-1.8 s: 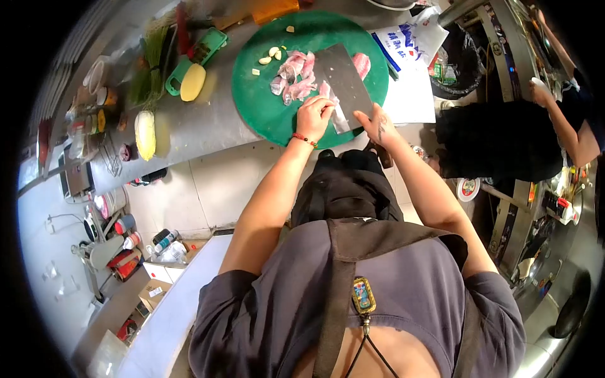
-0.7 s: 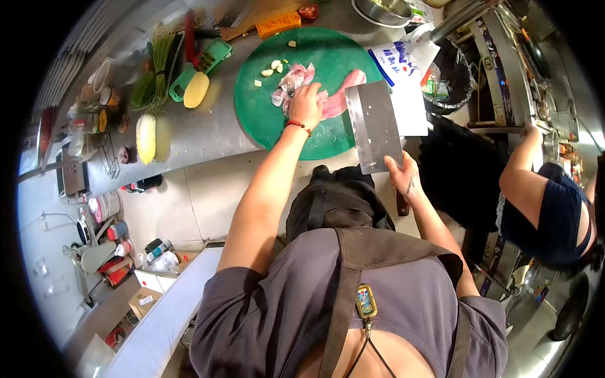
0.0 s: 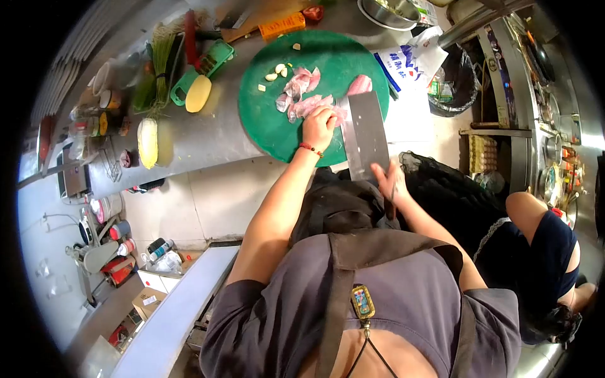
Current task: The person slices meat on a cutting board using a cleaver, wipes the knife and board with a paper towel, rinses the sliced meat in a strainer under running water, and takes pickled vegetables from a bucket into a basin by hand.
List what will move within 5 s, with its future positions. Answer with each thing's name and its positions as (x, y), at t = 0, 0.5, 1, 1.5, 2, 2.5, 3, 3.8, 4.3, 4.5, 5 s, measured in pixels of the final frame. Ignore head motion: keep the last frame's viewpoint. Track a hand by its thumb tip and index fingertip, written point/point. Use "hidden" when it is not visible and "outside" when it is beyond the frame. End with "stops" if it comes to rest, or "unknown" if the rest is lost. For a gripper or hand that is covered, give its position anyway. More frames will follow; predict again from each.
steel cleaver with wooden handle: (364, 134) (362, 139) (374, 158) (362, 91) (356, 87) (355, 93) (390, 126) (381, 126) (375, 133) (358, 90) (361, 100)
strip of raw pink meat: (354, 91) (352, 94) (353, 100) (347, 109) (347, 107) (347, 110) (354, 104) (356, 97) (358, 101) (352, 105) (352, 117)
left hand: (334, 118)/(333, 116) (334, 118)/(333, 115) (325, 101)/(326, 97) (345, 109)/(344, 107) (345, 111)/(345, 108) (344, 112)/(344, 109) (334, 97)/(336, 94) (353, 111)/(352, 108) (355, 116)/(353, 114) (352, 110)/(350, 108) (349, 112)/(347, 109)
right hand: (373, 164)/(380, 156) (371, 168)/(379, 156) (393, 186)/(399, 180) (377, 120)/(385, 119) (367, 112)/(379, 114) (363, 125)/(375, 126) (405, 160)/(409, 158) (393, 154)/(395, 147) (384, 161)/(390, 154) (369, 124)/(381, 125) (365, 130)/(379, 133)

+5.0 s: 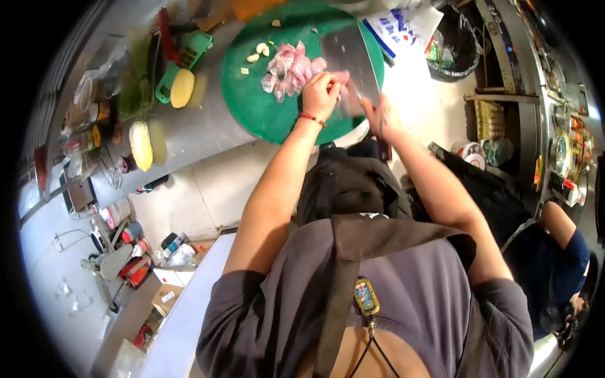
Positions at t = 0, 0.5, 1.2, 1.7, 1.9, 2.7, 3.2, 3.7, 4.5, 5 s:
steel cleaver with wooden handle: (352, 69) (394, 94) (392, 102) (384, 101) (380, 100) (369, 96) (379, 43) (385, 36) (389, 93) (377, 56)
strip of raw pink meat: (343, 89) (354, 99) (360, 80) (358, 83) (355, 85) (353, 84) (356, 83) (365, 96) (356, 77) (358, 72)
left hand: (340, 83)/(337, 81) (342, 84)/(340, 82) (357, 90)/(356, 85) (357, 89)/(355, 86) (358, 91)/(357, 87) (350, 88)/(348, 83) (342, 92)/(338, 85) (355, 88)/(348, 79) (343, 75)/(341, 69) (358, 78)/(354, 73)
right hand: (359, 102)/(375, 103) (405, 131)/(407, 130) (401, 136)/(402, 134) (394, 133)/(398, 130) (389, 131)/(392, 128) (376, 128)/(384, 119) (390, 73)/(396, 73) (386, 67)/(389, 70) (399, 124)/(399, 125) (383, 89)/(391, 93)

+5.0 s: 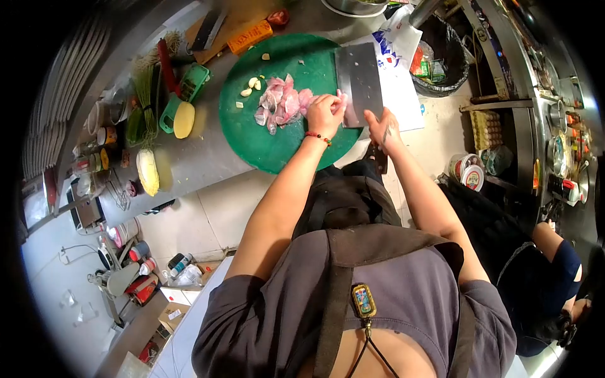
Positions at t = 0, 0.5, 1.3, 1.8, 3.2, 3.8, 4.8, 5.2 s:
steel cleaver with wooden handle: (359, 83) (355, 91) (353, 61) (334, 85) (368, 106) (290, 111) (391, 10) (371, 79)
pile of pink meat slices: (282, 103) (282, 103) (282, 103) (282, 103) (282, 103) (281, 119) (330, 24) outside
steel bowl of chopped pickled vegetables: (355, 5) (355, 5) (355, 5) (355, 5) (234, 19) (233, 26) stops
left hand: (343, 107)/(339, 103) (342, 105)/(336, 102) (311, 100)/(307, 97) (250, 78)/(249, 74) (219, 37)/(225, 35) (283, 118)/(263, 99) outside (231, 69)/(225, 62)
right hand: (366, 115)/(375, 119) (361, 124)/(370, 128) (368, 95)/(371, 89) (361, 128)/(362, 121) (379, 141)/(382, 134) (300, 149)/(314, 147) (403, 38)/(403, 35) (388, 115)/(390, 114)

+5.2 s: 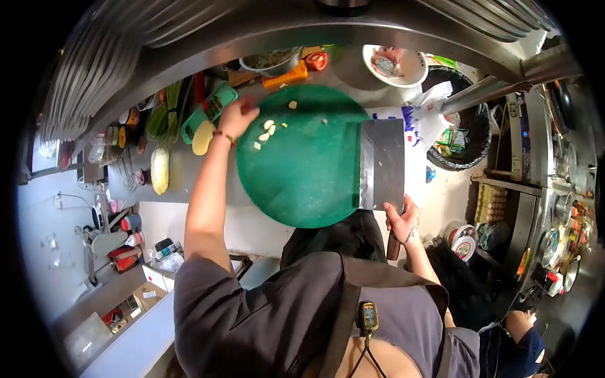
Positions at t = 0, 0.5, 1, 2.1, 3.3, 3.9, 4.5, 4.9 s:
steel cleaver with wooden handle: (383, 163) (367, 156) (325, 148) (346, 190) (328, 180) (279, 182) (258, 182) (441, 194)
left hand: (257, 111)/(253, 101) (271, 138)/(265, 122) (248, 150)/(239, 138) (231, 189)/(225, 180) (234, 199)/(225, 189) (256, 187)/(238, 171) (245, 210)/(223, 181) (398, 270)/(423, 225)
right hand: (387, 204)/(390, 201) (364, 188)/(373, 191) (335, 183)/(353, 178) (336, 223)/(346, 219) (321, 216)/(333, 208) (282, 217)/(297, 210) (264, 223)/(273, 212) (409, 237)/(420, 225)

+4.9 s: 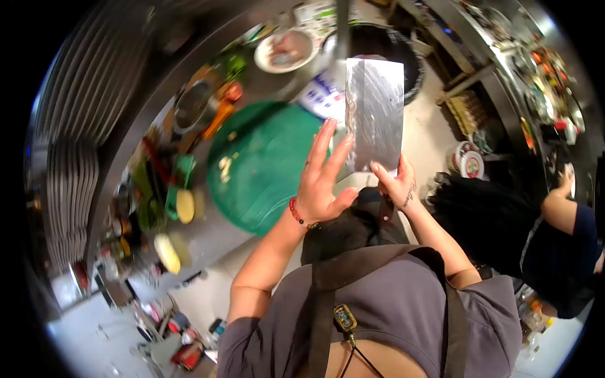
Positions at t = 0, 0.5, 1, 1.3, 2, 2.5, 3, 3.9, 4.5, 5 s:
steel cleaver with wooden handle: (374, 113) (434, 54) (431, 62) (433, 66) (434, 67) (435, 50) (453, 67) (473, 60) (504, 30) (502, 35)
left hand: (358, 191)/(351, 138) (419, 64)/(407, 52) (420, 47)/(413, 38) (422, 45)/(418, 34) (429, 63)/(435, 54) (409, 38)/(438, 57) (395, 52)/(387, 50) (391, 48)/(380, 53) (466, 13)/(462, 13) outside/(486, 4)
right hand: (374, 168)/(380, 154) (446, 79)/(449, 75) (449, 77)/(449, 74) (448, 78)/(450, 78) (451, 79)/(453, 78) (455, 63)/(453, 69) (472, 82)/(469, 85) (488, 65)/(489, 68) (506, 28)/(506, 31) (495, 20)/(495, 24)

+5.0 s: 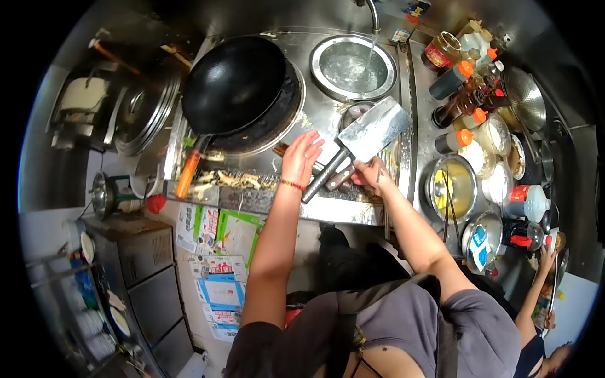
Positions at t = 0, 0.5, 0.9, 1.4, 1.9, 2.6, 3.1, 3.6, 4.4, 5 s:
steel cleaver with wooden handle: (374, 129) (367, 135) (367, 135) (371, 136) (380, 128) (369, 152) (360, 149) (372, 149) (348, 184) (334, 323)
left hand: (304, 135)/(313, 133) (316, 99)/(329, 103) (332, 106)/(340, 107) (345, 69)/(341, 65) (376, 122)/(386, 112) (381, 117)/(389, 114) (351, 72)/(352, 59) (362, 114)/(366, 110) (335, 303)/(327, 297) outside
right hand: (356, 161)/(359, 162) (351, 76)/(347, 81) (352, 74)/(349, 79) (345, 167)/(350, 166) (376, 153)/(379, 155) (393, 182)/(383, 158) (394, 198)/(389, 171) (401, 189)/(392, 168) (373, 242)/(377, 248) (364, 346)/(369, 342)

